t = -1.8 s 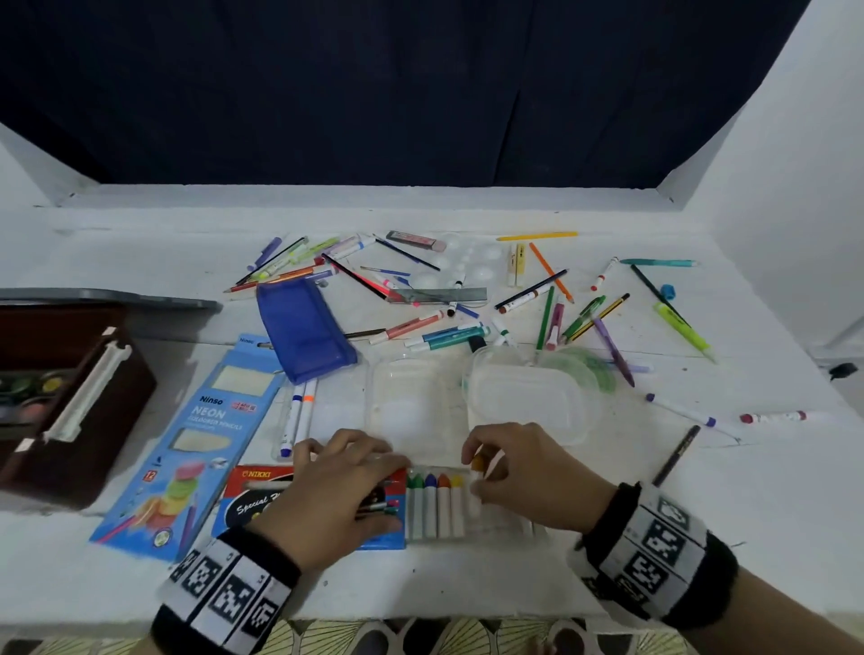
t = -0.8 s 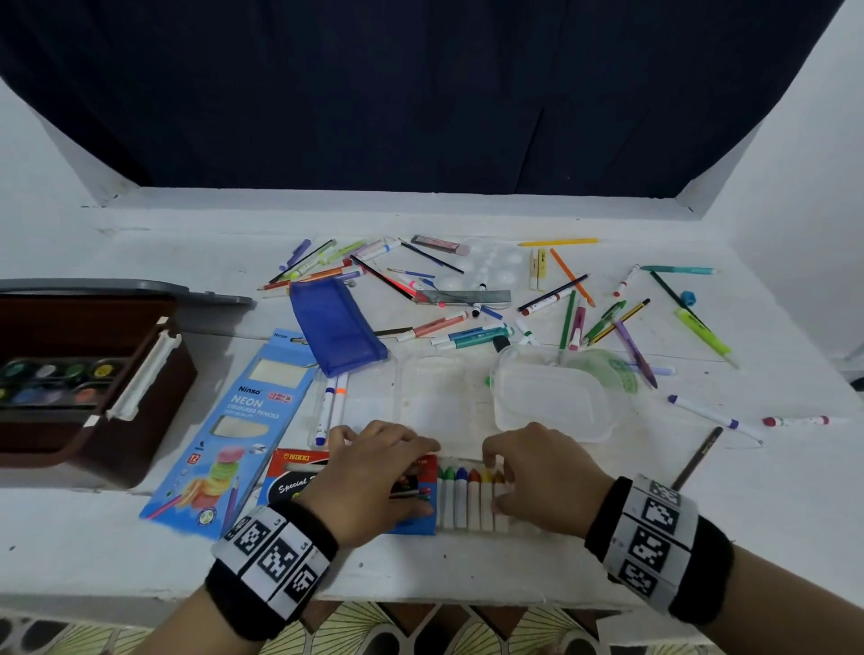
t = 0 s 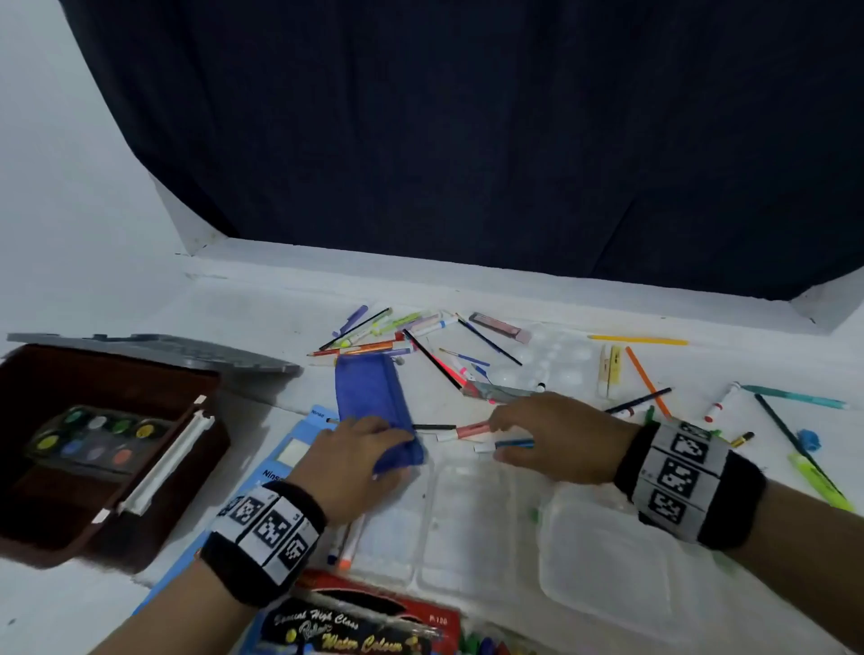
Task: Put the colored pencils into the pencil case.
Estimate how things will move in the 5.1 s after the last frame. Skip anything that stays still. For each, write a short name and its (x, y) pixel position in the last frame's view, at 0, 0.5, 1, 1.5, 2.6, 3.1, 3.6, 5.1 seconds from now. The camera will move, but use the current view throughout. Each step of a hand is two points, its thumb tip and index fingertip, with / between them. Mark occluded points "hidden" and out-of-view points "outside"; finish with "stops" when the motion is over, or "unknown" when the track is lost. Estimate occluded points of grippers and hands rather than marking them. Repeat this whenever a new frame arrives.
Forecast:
blue mesh pencil case: (374, 405) (390, 387) (408, 443) (414, 472) (412, 402) (429, 400) (411, 402) (379, 362)
metal ruler: (505, 394) (505, 394) (505, 394) (505, 394) (541, 397) (529, 395) (455, 361) hidden
left hand: (403, 470)/(411, 439) (362, 438)/(385, 413) (339, 413)/(349, 404) (365, 444)/(343, 478) (369, 417)/(380, 394) (401, 411)/(418, 391) (386, 420)/(388, 378) (340, 363)/(349, 340)
right hand: (491, 450)/(486, 432) (452, 437)/(449, 422) (479, 418)/(479, 406) (460, 445)/(469, 454) (557, 399)/(545, 384) (561, 394)/(554, 398) (521, 347)/(504, 347) (502, 336)/(498, 336)

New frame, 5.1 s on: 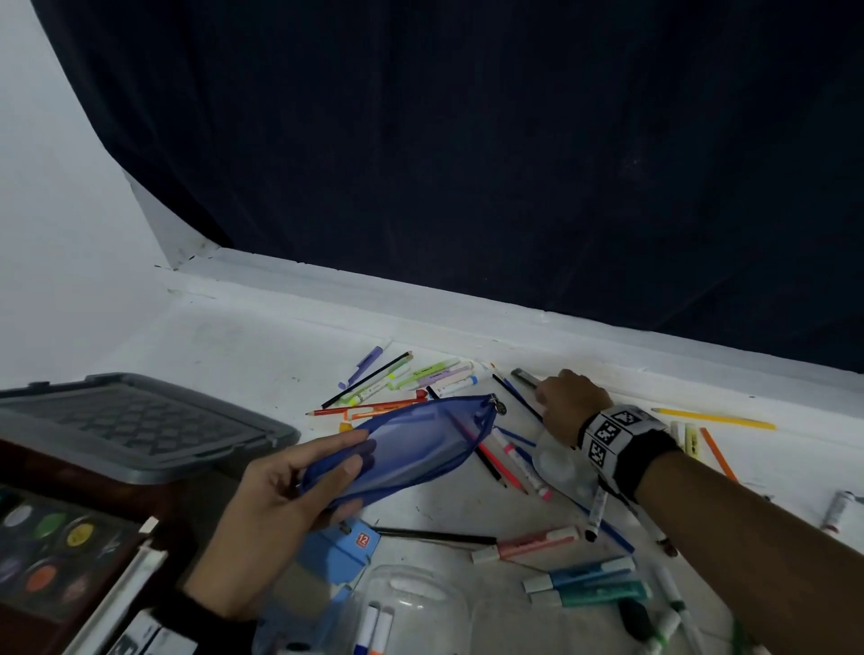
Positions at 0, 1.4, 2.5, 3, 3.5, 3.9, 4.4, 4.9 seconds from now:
blue mesh pencil case: (401, 446) (553, 613) outside outside outside outside outside (857, 642)
black and pink pencil lead case: (532, 382) outside outside outside outside outside outside outside
left hand: (354, 475)/(368, 440) outside/(521, 560) outside outside outside/(764, 632) outside/(788, 619) outside/(831, 609) outside/(762, 576)
right hand: (551, 407)/(544, 403) (659, 587)/(647, 554) outside outside outside outside outside outside/(837, 589)

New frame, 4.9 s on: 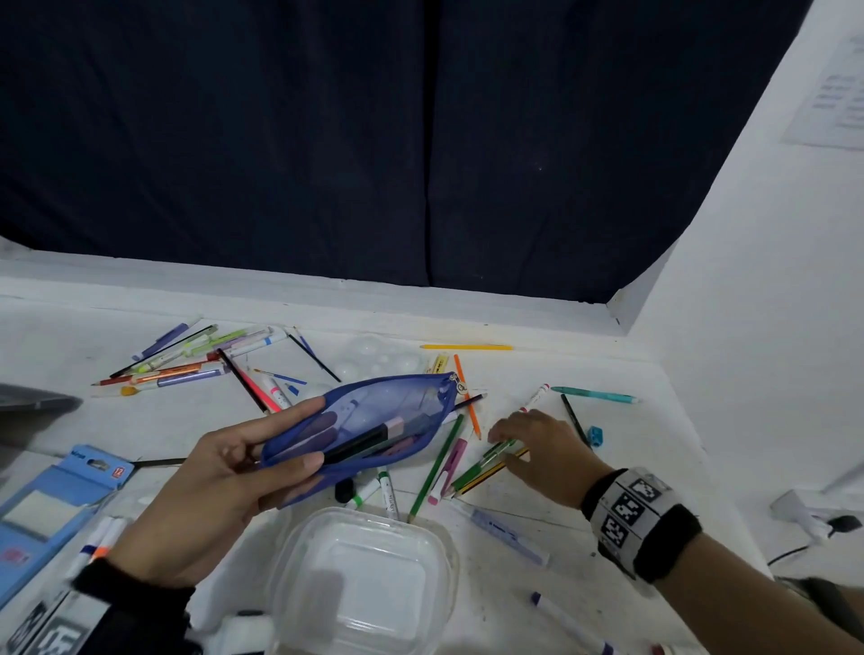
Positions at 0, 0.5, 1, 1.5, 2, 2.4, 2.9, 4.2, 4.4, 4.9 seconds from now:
blue mesh pencil case: (362, 428) (369, 436) (386, 435) (377, 425) (373, 430) (420, 443) (443, 429) (451, 436) (431, 432) (401, 411)
black and pink pencil lead case: (365, 440) (370, 451) (388, 451) (379, 435) (379, 438) hidden hidden hidden hidden hidden
green pen: (479, 467) (475, 474) (449, 403) (403, 432) (400, 436) (442, 453) (470, 436) hidden hidden hidden
yellow and black pencil: (489, 473) (489, 473) (489, 473) (489, 473) (498, 437) (457, 415) (460, 445) (466, 449) (445, 441) (413, 422)
small blue sharpener: (595, 436) (595, 436) (595, 436) (595, 436) (595, 436) hidden hidden (456, 442) (455, 425) (432, 395)
teal pen: (594, 394) (594, 394) (594, 394) (594, 394) (594, 394) (594, 394) (594, 394) (594, 394) (594, 394) (568, 395)
left hand: (317, 481)/(327, 405) (326, 497)/(333, 412) (355, 497)/(358, 412) (338, 468)/(347, 400) (330, 473)/(339, 403) (396, 492)/(388, 411) (398, 464)/(409, 398) (418, 477)/(428, 412) (390, 467)/(400, 406) (353, 449)/(364, 390)
right hand: (499, 451)/(487, 440) (500, 460)/(494, 461) (489, 407)/(463, 390) (519, 439)/(500, 422) (532, 441)/(520, 442) (522, 407)/(492, 397) (568, 370)/(560, 351) (507, 384)/(503, 382) (564, 382)/(562, 352) (597, 406)/(582, 406)

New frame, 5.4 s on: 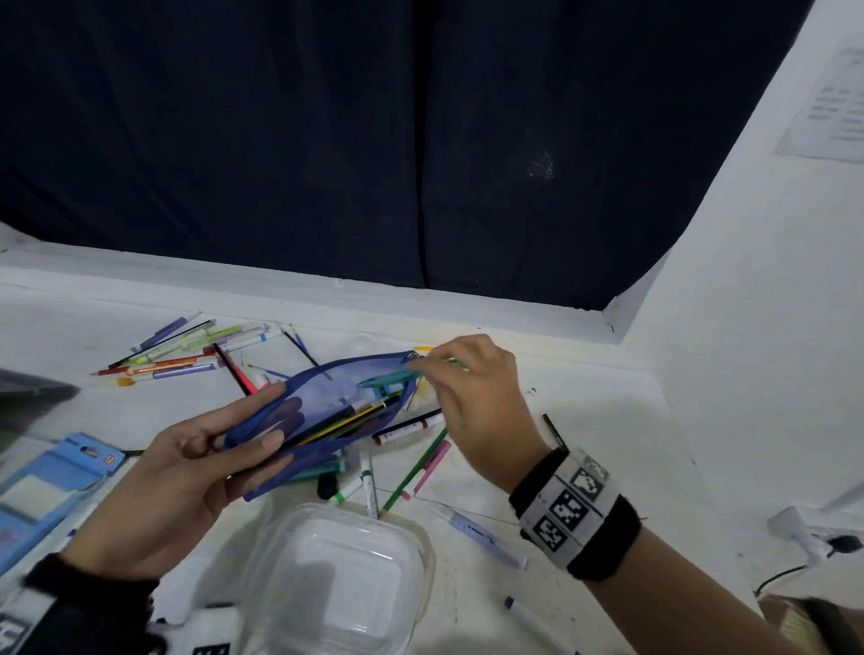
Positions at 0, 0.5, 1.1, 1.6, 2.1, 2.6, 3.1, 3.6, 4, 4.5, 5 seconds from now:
blue mesh pencil case: (328, 412) (164, 449) (11, 477) (26, 484) (7, 496) (38, 477) (10, 449) outside outside outside (47, 498)
yellow and black pencil: (344, 423) (188, 458) (43, 478) (39, 497) (24, 497) hidden hidden hidden hidden hidden hidden
small blue sharpener: (356, 399) (272, 406) (149, 431) (167, 454) hidden hidden hidden hidden hidden hidden hidden
teal pen: (394, 378) (92, 465) outside outside outside hidden hidden hidden hidden hidden hidden
small black eraser: (327, 485) (327, 485) (315, 477) (207, 429) hidden hidden hidden hidden hidden hidden hidden
left hand: (270, 452)/(289, 388) (97, 510)/(130, 421) outside outside/(3, 460) outside outside outside outside/(17, 443) (10, 438)/(2, 448) outside outside
right hand: (439, 381)/(409, 365) (287, 377)/(265, 370) (301, 489)/(316, 474) (194, 434)/(197, 432) (140, 448)/(115, 433) (161, 450)/(132, 452) (103, 433)/(69, 432) (60, 452)/(39, 440) (36, 446)/(23, 441) (57, 449)/(49, 448) (133, 485)/(98, 482)

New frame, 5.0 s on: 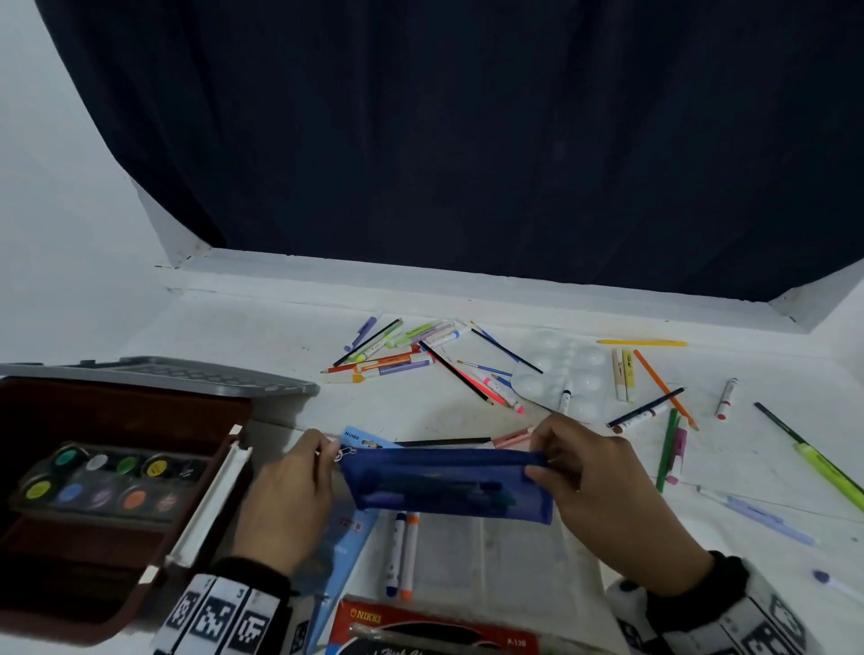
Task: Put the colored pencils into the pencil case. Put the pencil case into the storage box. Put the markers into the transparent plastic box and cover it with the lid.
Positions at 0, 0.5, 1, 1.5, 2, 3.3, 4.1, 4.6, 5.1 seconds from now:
blue mesh pencil case: (445, 482) (424, 505) (398, 492) (291, 449) (116, 454) (108, 465) (115, 474) stops
left hand: (335, 444)/(330, 470) (330, 448)/(336, 479) (342, 484)/(354, 492) (88, 537)/(93, 478) outside outside/(35, 479) (97, 524)/(125, 511) (310, 566)/(320, 576) (380, 435)/(376, 440)
right hand: (528, 469)/(535, 466) (501, 522)/(489, 506) (455, 524)/(443, 499) (361, 484)/(309, 450) (166, 478)/(139, 434) (125, 498)/(151, 435) (311, 547)/(298, 533) (507, 570)/(510, 574) (480, 439)/(483, 435)

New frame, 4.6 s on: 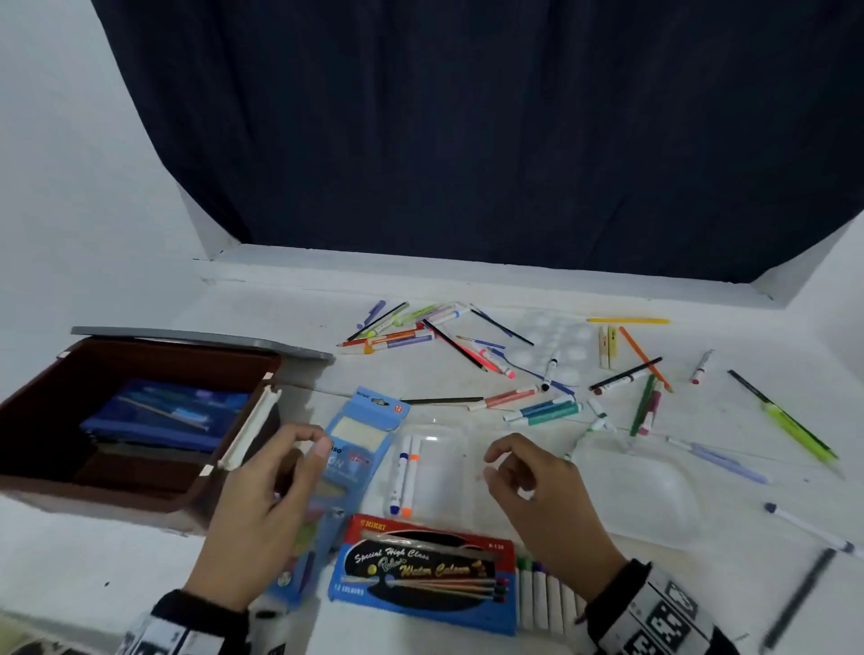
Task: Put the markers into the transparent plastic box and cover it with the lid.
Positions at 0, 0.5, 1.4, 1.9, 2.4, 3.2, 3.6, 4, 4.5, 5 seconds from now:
red crayon in white wrapper: hidden hidden hidden hidden (482, 288) (602, 545) (596, 569) (600, 605) (607, 604) (606, 612)
left hand: (330, 446)/(337, 458) (385, 379)/(383, 385) (387, 382)/(388, 386) (389, 385)/(385, 385) (421, 389)/(425, 375) (486, 568)/(491, 523) (489, 576)/(489, 529) stops
right hand: (484, 473)/(485, 471) (468, 383)/(470, 379) (420, 320)/(416, 321) (424, 312)/(414, 310) (488, 291)/(486, 281) (594, 557)/(593, 544) (568, 580)/(587, 573) (577, 580)/(589, 572) (586, 587)/(603, 572) (606, 579)/(594, 573)

